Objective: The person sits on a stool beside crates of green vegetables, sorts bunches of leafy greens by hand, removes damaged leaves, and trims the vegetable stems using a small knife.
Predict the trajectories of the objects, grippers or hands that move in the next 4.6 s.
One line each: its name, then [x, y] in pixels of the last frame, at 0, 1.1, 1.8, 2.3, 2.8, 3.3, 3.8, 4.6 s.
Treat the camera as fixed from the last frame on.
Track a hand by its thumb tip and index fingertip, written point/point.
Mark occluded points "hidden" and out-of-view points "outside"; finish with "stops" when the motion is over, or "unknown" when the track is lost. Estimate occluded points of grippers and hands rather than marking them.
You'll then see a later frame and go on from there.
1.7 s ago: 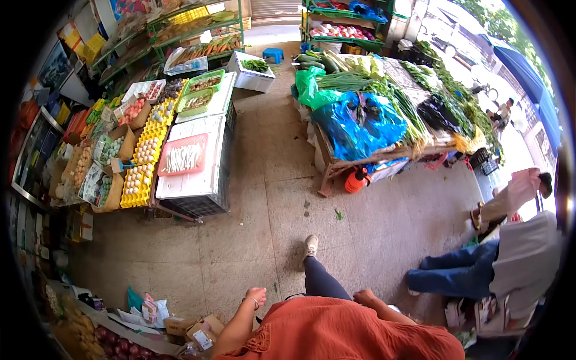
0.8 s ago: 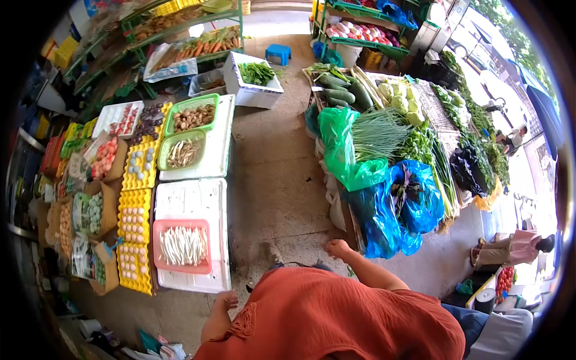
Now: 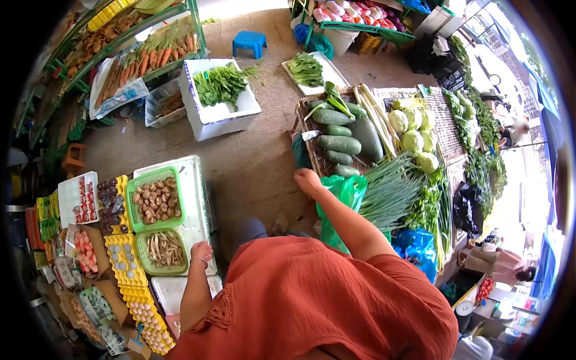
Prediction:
left hand: [206, 241]/[207, 242] [212, 92]/[213, 95] [236, 30]/[232, 34] [230, 84]/[232, 85] [240, 42]/[242, 43] [248, 35]/[249, 38] [249, 64]/[250, 67] [247, 51]/[245, 56]
right hand: [295, 178]/[296, 177] [293, 73]/[295, 77] [273, 29]/[274, 32] [235, 29]/[235, 32] [206, 34]/[207, 35] [221, 38]/[221, 40] [236, 60]/[236, 62] [224, 60]/[223, 62]

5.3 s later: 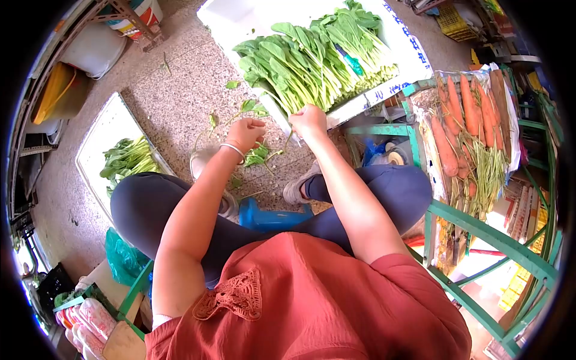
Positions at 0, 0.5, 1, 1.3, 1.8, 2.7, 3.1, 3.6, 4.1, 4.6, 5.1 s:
bunch of leafy greens: hidden [267, 78] [271, 80] [272, 82] [269, 78] [258, 88] [254, 83] stops
left hand: [263, 128]/[264, 127] [276, 105]/[276, 107] [276, 108]/[274, 105] [283, 105]/[279, 99] [282, 87]/[275, 95] [253, 90]/[263, 97] [245, 90]/[263, 96] [249, 93]/[262, 98] [268, 106]/[267, 101] [267, 111]/[266, 105] [270, 111]/[268, 105]
right hand: [291, 121]/[295, 123] [283, 136]/[293, 136] [303, 107]/[312, 102] [295, 110]/[301, 108] [277, 116]/[279, 112] [290, 93]/[296, 90] [264, 93]/[270, 93] [263, 88]/[271, 89] [281, 86]/[283, 87] [281, 99]/[285, 107] [278, 111]/[280, 115]

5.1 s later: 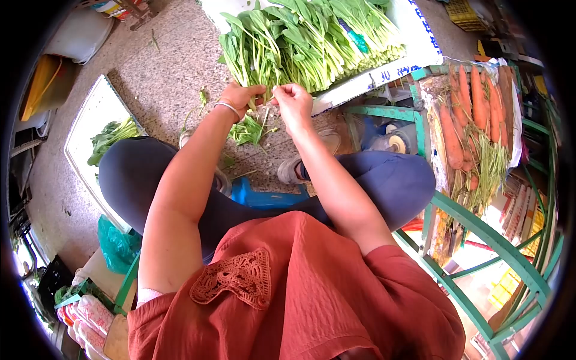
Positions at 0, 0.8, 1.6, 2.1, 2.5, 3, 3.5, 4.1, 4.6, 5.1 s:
left hand: [265, 88]/[262, 81] [263, 84]/[261, 83] [258, 71]/[263, 77] [256, 81]/[259, 80] [258, 80]/[256, 82] [253, 76]/[256, 80] [255, 81]/[258, 83] [263, 82]/[264, 80] [262, 85]/[260, 82] [245, 73]/[259, 77]
right hand: [274, 87]/[276, 91] [290, 81]/[290, 81] [273, 69]/[271, 71] [254, 85]/[255, 85] [239, 146]/[256, 152] [278, 53]/[280, 56] [265, 89]/[271, 89] [264, 91]/[268, 90] [282, 74]/[289, 71] [260, 89]/[264, 85]

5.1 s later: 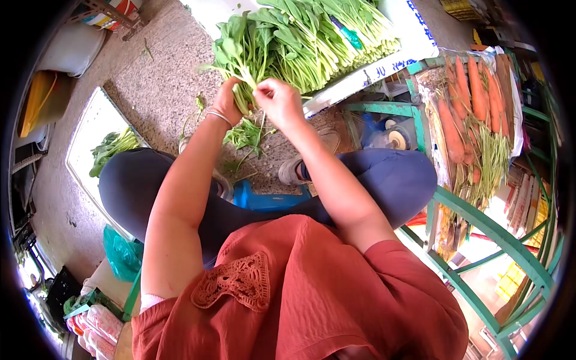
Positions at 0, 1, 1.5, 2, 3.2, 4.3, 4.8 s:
bunch of leafy greens: [240, 59] [233, 64] [225, 64] [232, 65] [235, 67] [240, 52] [251, 53]
left hand: [239, 77]/[252, 80] [250, 87]/[253, 86] [242, 86]/[246, 85] [251, 88]/[254, 87] [248, 96]/[252, 94] [264, 77]/[268, 76] [267, 76]/[269, 80]
right hand: [254, 93]/[258, 89] [280, 86]/[286, 83] [273, 80]/[279, 82] [260, 104]/[263, 89] [252, 88]/[253, 87] [301, 66]/[317, 61] [266, 96]/[278, 85]

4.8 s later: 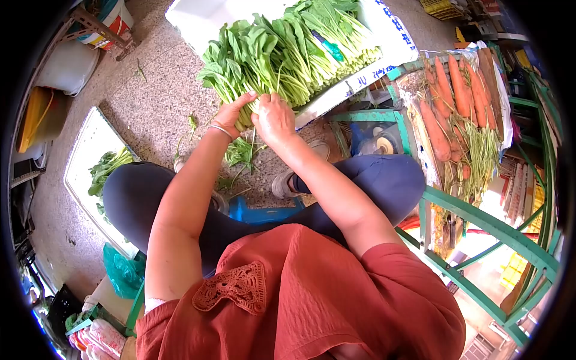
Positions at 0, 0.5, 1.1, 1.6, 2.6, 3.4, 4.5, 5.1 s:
bunch of leafy greens: [238, 73] [237, 81] [237, 80] [233, 80] [233, 82] [230, 80] [193, 66] [120, 87]
left hand: [254, 93]/[256, 98] [245, 98]/[248, 100] [240, 101]/[242, 101] [233, 104]/[240, 103] [227, 101]/[243, 99] [226, 99]/[245, 94] [215, 113]/[205, 89] [140, 109]/[132, 98]
right hand: [254, 113]/[265, 102] [273, 82]/[280, 94] [273, 110]/[274, 120] [291, 92]/[297, 98] [253, 114]/[256, 113] [256, 125]/[254, 127] [194, 109]/[204, 77] [137, 109]/[134, 90]

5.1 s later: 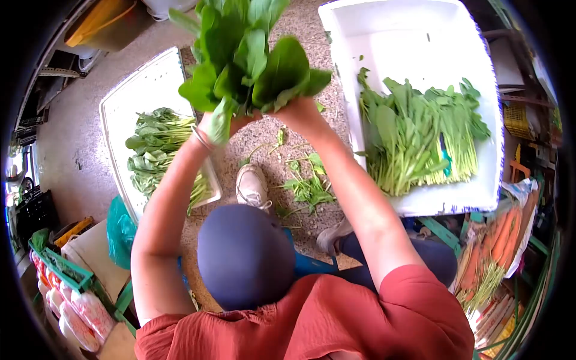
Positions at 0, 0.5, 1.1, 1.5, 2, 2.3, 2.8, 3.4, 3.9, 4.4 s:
bunch of leafy greens: [248, 65] [253, 107] [252, 51] [255, 30] [328, 215] [327, 244] [313, 240] [318, 260] [314, 230] [311, 226]
left hand: [259, 110]/[255, 89] [258, 127]/[256, 114] [281, 87]/[290, 78] [317, 87]/[344, 67] [376, 255]/[373, 207] [332, 248]/[339, 207] [324, 241]/[331, 216] [310, 327]/[319, 314] [377, 260]/[407, 249] [387, 238]/[400, 225]
right hand: [258, 110]/[263, 81] [257, 116]/[259, 94] [241, 76]/[270, 81] [302, 171]/[320, 81] [344, 283]/[349, 237] [339, 301]/[340, 268] [329, 309]/[326, 280] [348, 308]/[338, 283] [383, 276]/[367, 256] [401, 249]/[377, 232]

